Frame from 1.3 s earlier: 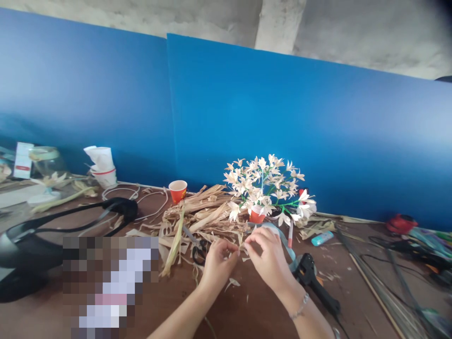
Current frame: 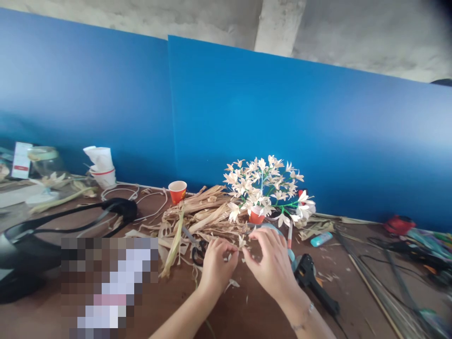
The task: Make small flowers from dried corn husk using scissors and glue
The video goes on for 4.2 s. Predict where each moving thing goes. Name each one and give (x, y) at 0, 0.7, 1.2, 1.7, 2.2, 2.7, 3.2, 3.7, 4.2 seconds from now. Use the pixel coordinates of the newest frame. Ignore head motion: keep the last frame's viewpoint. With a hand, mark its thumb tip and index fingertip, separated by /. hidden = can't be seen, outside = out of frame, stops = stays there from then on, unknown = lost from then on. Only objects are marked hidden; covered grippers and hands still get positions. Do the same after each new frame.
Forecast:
black hot glue gun: (314, 282) (307, 271) (261, 272) (261, 271) (261, 271) (261, 271) (274, 258) (311, 281) (315, 288)
small corn husk flower: (242, 242) (241, 239) (242, 240) (242, 240) (242, 240) (243, 240) (247, 244) (235, 233) (231, 231)
left hand: (233, 252)/(236, 255) (235, 250)/(238, 252) (236, 250)/(239, 252) (236, 250)/(238, 252) (236, 250)/(238, 253) (236, 250)/(238, 252) (239, 253)/(243, 255) (232, 245)/(233, 247) (228, 242)/(230, 244)
right hand: (253, 247)/(252, 241) (310, 282)/(308, 274) (266, 273)/(261, 271) (266, 273)/(263, 271) (265, 272)/(264, 273) (265, 271)/(264, 272) (267, 260)/(265, 260) (318, 297)/(314, 282) (251, 268)/(245, 274)

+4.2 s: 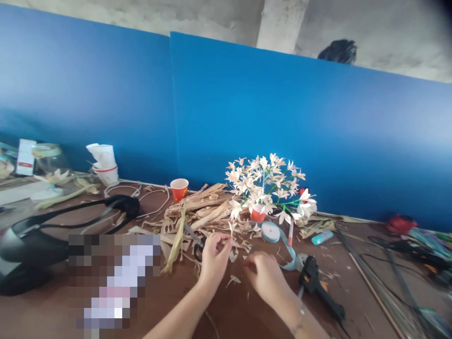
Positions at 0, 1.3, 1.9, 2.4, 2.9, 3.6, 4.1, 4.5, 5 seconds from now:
black hot glue gun: (317, 284) (317, 284) (317, 284) (317, 284) (317, 284) (317, 284) (311, 279) (299, 272) (259, 262)
small corn husk flower: (232, 228) (238, 235) (239, 237) (240, 238) (239, 238) (238, 231) stops
left hand: (230, 239)/(231, 241) (232, 246)/(235, 248) (233, 246)/(236, 249) (234, 247)/(236, 249) (233, 246)/(237, 249) (235, 242)/(236, 245) (241, 241)/(241, 248) stops
right hand: (252, 265)/(246, 270) (248, 238)/(242, 239) (248, 238)/(241, 240) (248, 238)/(242, 240) (247, 239)/(240, 239) (261, 246)/(257, 235) (321, 295)/(320, 279) (300, 280)/(298, 272) (262, 264)/(258, 259)

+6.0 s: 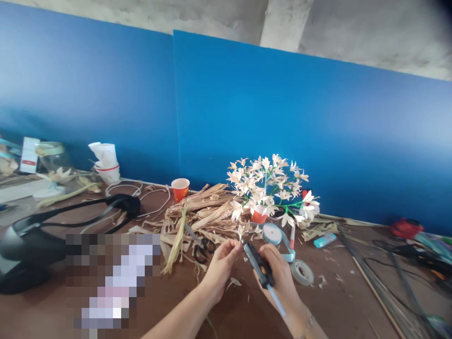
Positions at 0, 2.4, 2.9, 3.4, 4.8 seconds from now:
black hot glue gun: (260, 266) (318, 284) stops
small corn husk flower: (241, 232) (232, 225) (231, 225) (238, 233) (242, 235)
left hand: (240, 244)/(239, 250) (233, 238)/(231, 242) (231, 236)/(229, 242) (238, 242)/(235, 248) (242, 246)/(239, 252)
right hand: (261, 268)/(258, 262) (264, 264)/(259, 268) (239, 254)/(235, 258) (251, 240)/(246, 243) (251, 241)/(246, 243)

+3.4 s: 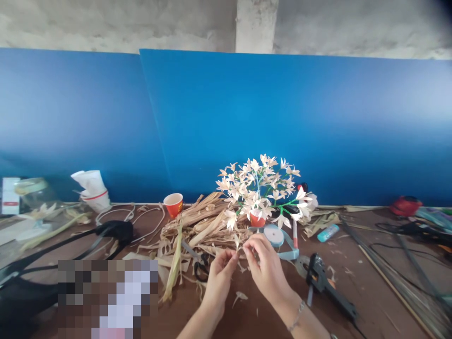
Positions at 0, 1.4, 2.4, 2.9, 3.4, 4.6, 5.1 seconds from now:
right hand: (250, 249)/(246, 252) (250, 249)/(246, 253) (252, 252)/(248, 238) (249, 250)/(250, 241) (245, 253)/(245, 252) (254, 247)/(248, 251) (240, 255)/(240, 254)

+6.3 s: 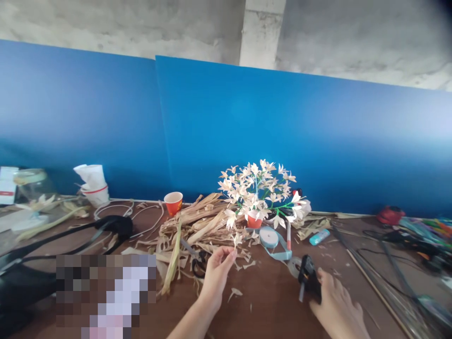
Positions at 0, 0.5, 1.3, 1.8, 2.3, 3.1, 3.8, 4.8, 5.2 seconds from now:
black hot glue gun: (293, 279) (280, 278) (255, 273) (255, 273) (256, 273) (255, 276) (279, 285) (309, 281) (309, 281)
small corn husk flower: (237, 239) (237, 239) (237, 241) (238, 241) (238, 242) (238, 241) (245, 248) (236, 240) (236, 240)

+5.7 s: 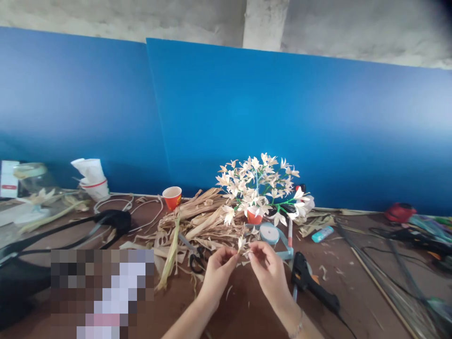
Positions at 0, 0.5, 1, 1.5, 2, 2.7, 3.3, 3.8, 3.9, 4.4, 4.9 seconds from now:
small corn husk flower: (242, 243) (243, 245) (245, 246) (246, 246) (247, 248) (246, 248) (242, 252) (241, 253) (241, 253) (243, 255) (247, 260)
left hand: (240, 254)/(238, 258) (241, 255)/(239, 260) (242, 257)/(240, 262) (242, 258)/(240, 263) (243, 258)/(241, 263) (243, 256)/(241, 259) (241, 258)/(239, 260) (240, 257)/(239, 260) (240, 257)/(239, 261) (241, 259)/(240, 262) (245, 263)/(243, 266)
right hand: (252, 252)/(249, 251) (253, 254)/(250, 256) (254, 252)/(251, 254) (254, 253)/(251, 255) (255, 253)/(251, 255) (255, 257)/(250, 255) (253, 262)/(244, 260) (251, 260)/(249, 267) (249, 260)/(248, 268) (251, 260)/(251, 266) (251, 257)/(252, 265)

